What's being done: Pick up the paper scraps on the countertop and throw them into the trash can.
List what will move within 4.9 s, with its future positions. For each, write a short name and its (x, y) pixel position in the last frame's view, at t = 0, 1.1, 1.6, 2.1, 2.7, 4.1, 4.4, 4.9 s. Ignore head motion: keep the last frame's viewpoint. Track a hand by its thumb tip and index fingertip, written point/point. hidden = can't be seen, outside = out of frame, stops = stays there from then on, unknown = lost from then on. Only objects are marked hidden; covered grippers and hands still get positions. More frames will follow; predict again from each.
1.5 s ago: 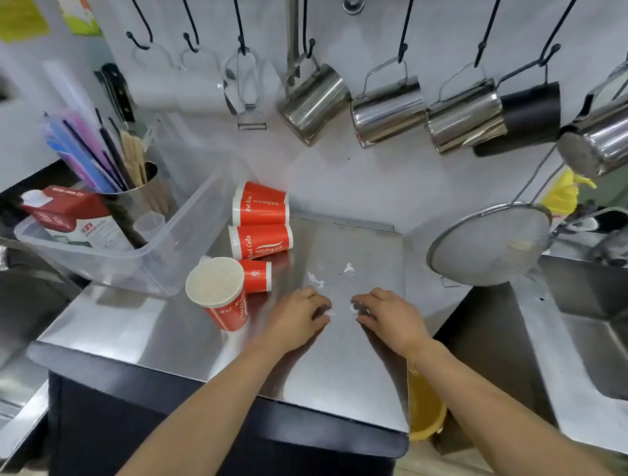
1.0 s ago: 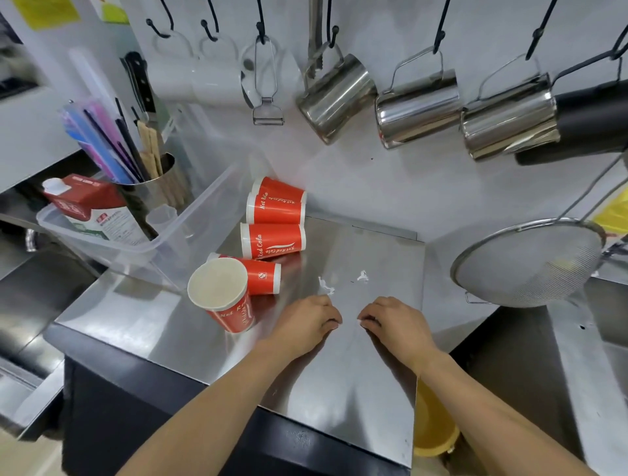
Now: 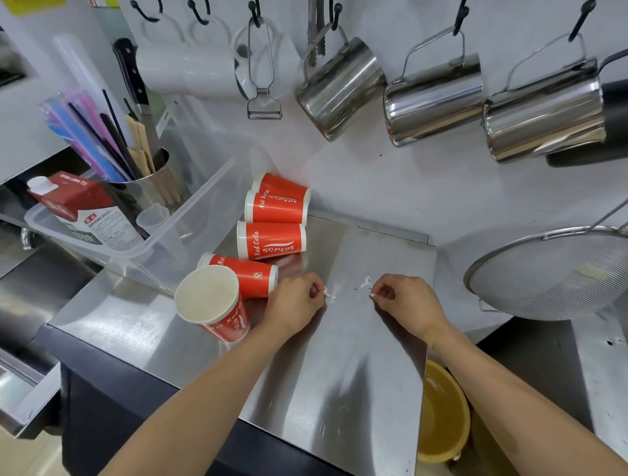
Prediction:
white paper scrap: (329, 294) (329, 296) (326, 304) (323, 338) (334, 413) hidden hidden hidden
white paper scrap: (366, 283) (361, 289) (364, 310) (361, 353) outside hidden hidden hidden
left hand: (318, 294)/(321, 293) (315, 291)/(321, 284) (316, 298)/(317, 302) (317, 335)/(316, 341) (325, 413)/(320, 423) unknown
right hand: (377, 294)/(373, 292) (373, 286)/(368, 288) (371, 308)/(371, 310) (369, 354)/(369, 356) outside unknown

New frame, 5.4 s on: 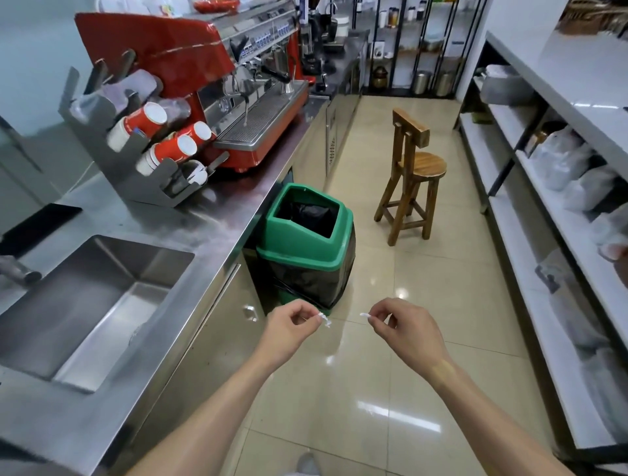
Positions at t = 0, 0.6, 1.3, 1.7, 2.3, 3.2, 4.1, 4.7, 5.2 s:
white paper scrap: (325, 319) (299, 260) (323, 199) (325, 186) (306, 167) (300, 186) (305, 218) (303, 218) hidden
white paper scrap: (365, 315) (332, 255) (351, 193) (349, 181) (330, 167) (321, 182) (317, 221) (312, 220) hidden
left hand: (321, 315)/(318, 318) (296, 258)/(294, 259) (321, 200)/(319, 200) (321, 187)/(321, 185) (305, 167)/(305, 166) (298, 190)/(299, 184) (303, 221)/(303, 218) (301, 222)/(301, 218) (305, 212)/(300, 215)
right hand: (367, 315)/(371, 320) (338, 258)/(338, 258) (353, 195)/(356, 195) (352, 183)/(353, 183) (332, 170)/(333, 167) (324, 182)/(325, 183) (320, 218)/(320, 222) (320, 217)/(318, 219) (315, 212)/(318, 213)

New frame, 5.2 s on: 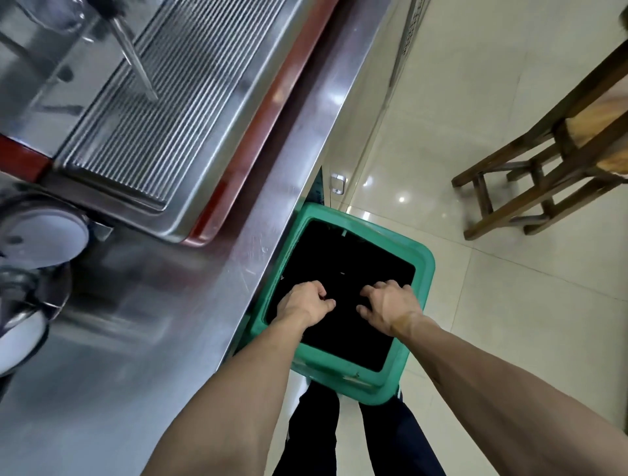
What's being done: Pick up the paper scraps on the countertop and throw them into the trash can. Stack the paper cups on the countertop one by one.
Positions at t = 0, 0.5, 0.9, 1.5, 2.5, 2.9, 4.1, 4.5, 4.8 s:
left hand: (335, 300)/(325, 294) (326, 282)/(315, 259) (277, 271)/(261, 239) (178, 447)/(149, 396) unknown
right hand: (358, 303)/(365, 289) (361, 280)/(366, 264) (345, 250)/(344, 227) (284, 346)/(272, 304) outside unknown

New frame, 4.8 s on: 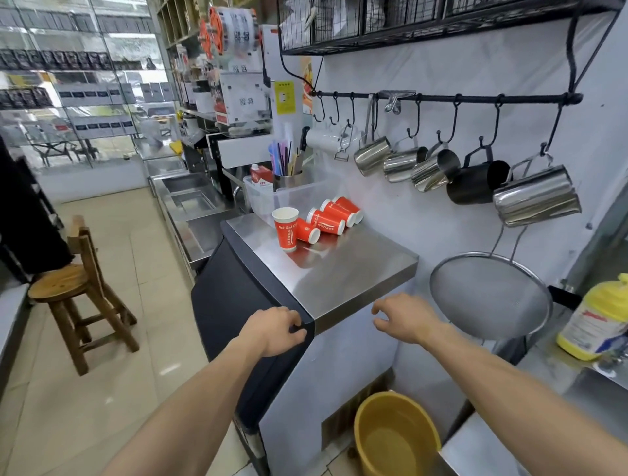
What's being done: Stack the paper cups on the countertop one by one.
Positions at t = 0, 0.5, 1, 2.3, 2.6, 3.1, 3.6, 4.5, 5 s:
red paper cup: (286, 229) (286, 229) (286, 229) (287, 229) (285, 229) (274, 227) (264, 225) (267, 256) (279, 248)
red paper cup: (307, 232) (307, 232) (307, 232) (305, 230) (303, 230) (307, 231) (314, 246) (295, 273) (297, 262)
left hand: (305, 327)/(297, 323) (287, 294)/(283, 293) (268, 250)/(270, 249) (295, 222)/(296, 207) (292, 219)/(293, 206) (276, 212)/(277, 204) (251, 206)/(253, 204) (260, 242)/(263, 234) (280, 238)/(286, 232)
right hand: (372, 313)/(371, 305) (344, 284)/(344, 280) (315, 254)/(318, 251) (300, 238)/(304, 221) (299, 238)/(303, 221) (306, 241)/(315, 219) (312, 266)/(318, 235) (290, 290)/(299, 258) (290, 274)/(302, 250)

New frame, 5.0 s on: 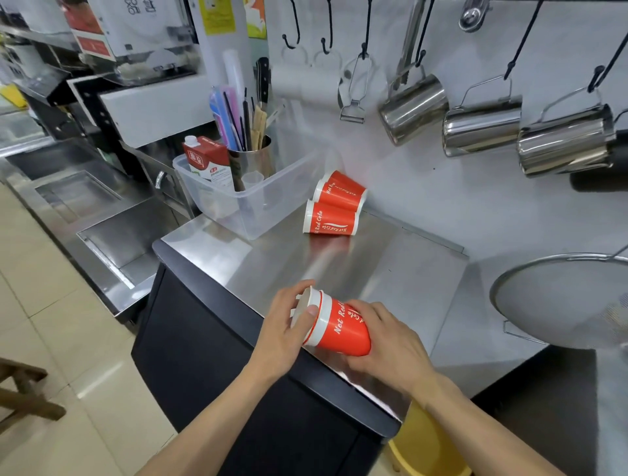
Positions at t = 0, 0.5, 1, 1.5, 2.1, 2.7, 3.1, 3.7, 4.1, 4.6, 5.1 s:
red paper cup: (308, 312) (329, 286) (335, 275) (328, 271) (332, 268) (335, 265) (347, 261) (349, 283) (333, 287) stops
red paper cup: (341, 327) (355, 299) (359, 288) (347, 279) (347, 276) (350, 274) (360, 272) (362, 289) (351, 292) stops
red paper cup: (331, 219) (331, 219) (331, 219) (331, 220) (336, 225) (338, 231) (324, 229) (315, 278) (319, 287) (323, 289) (326, 289)
left hand: (315, 304)/(316, 282) (336, 280)/(334, 262) (350, 269)/(347, 253) (322, 229)/(315, 201) (311, 235)/(319, 201) (317, 248)/(321, 211) (307, 221)/(303, 199) (282, 246)/(291, 234) (300, 262)/(307, 248) (315, 268)/(322, 252) (320, 269)/(328, 254)
right hand: (343, 359)/(345, 303) (349, 333)/(352, 282) (349, 320)/(357, 273) (345, 313)/(358, 270) (343, 312)/(363, 270) (342, 306)/(366, 268) (350, 305)/(374, 266) (352, 328)/(373, 277) (344, 330)/(364, 277) stops

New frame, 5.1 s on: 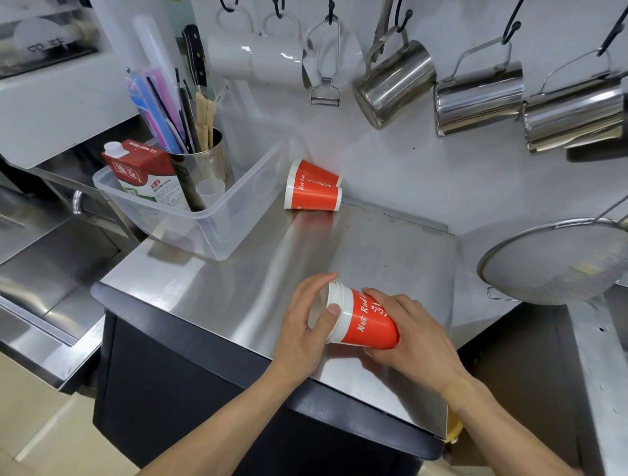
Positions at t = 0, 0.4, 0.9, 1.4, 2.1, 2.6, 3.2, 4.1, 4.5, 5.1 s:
red paper cup: (341, 313) (342, 308) (354, 282) (362, 274) (363, 274) (363, 274) (358, 283) (358, 289) stops
red paper cup: (369, 320) (367, 315) (375, 297) (380, 292) (381, 293) (382, 294) (379, 300) stops
red paper cup: (333, 310) (335, 306) (348, 279) (357, 270) (357, 270) (358, 269) (352, 279) (353, 287) stops
red paper cup: (313, 196) (313, 196) (313, 196) (316, 194) (315, 208) (306, 220) (296, 260) (333, 281) (339, 283) (346, 281)
left hand: (333, 299)/(333, 274) (341, 295)/(342, 274) (321, 237)/(321, 223) (298, 209)/(300, 170) (288, 227)/(295, 190) (300, 231)/(281, 204) (261, 232)/(269, 221) (331, 265)/(331, 243) (349, 274)/(349, 250) (359, 276)/(360, 254)
right hand: (363, 354)/(370, 289) (360, 345)/(369, 285) (365, 326)/(385, 275) (369, 318)/(391, 273) (368, 318)/(392, 274) (367, 317)/(392, 274) (367, 326)/(388, 280) (365, 332)/(382, 281) stops

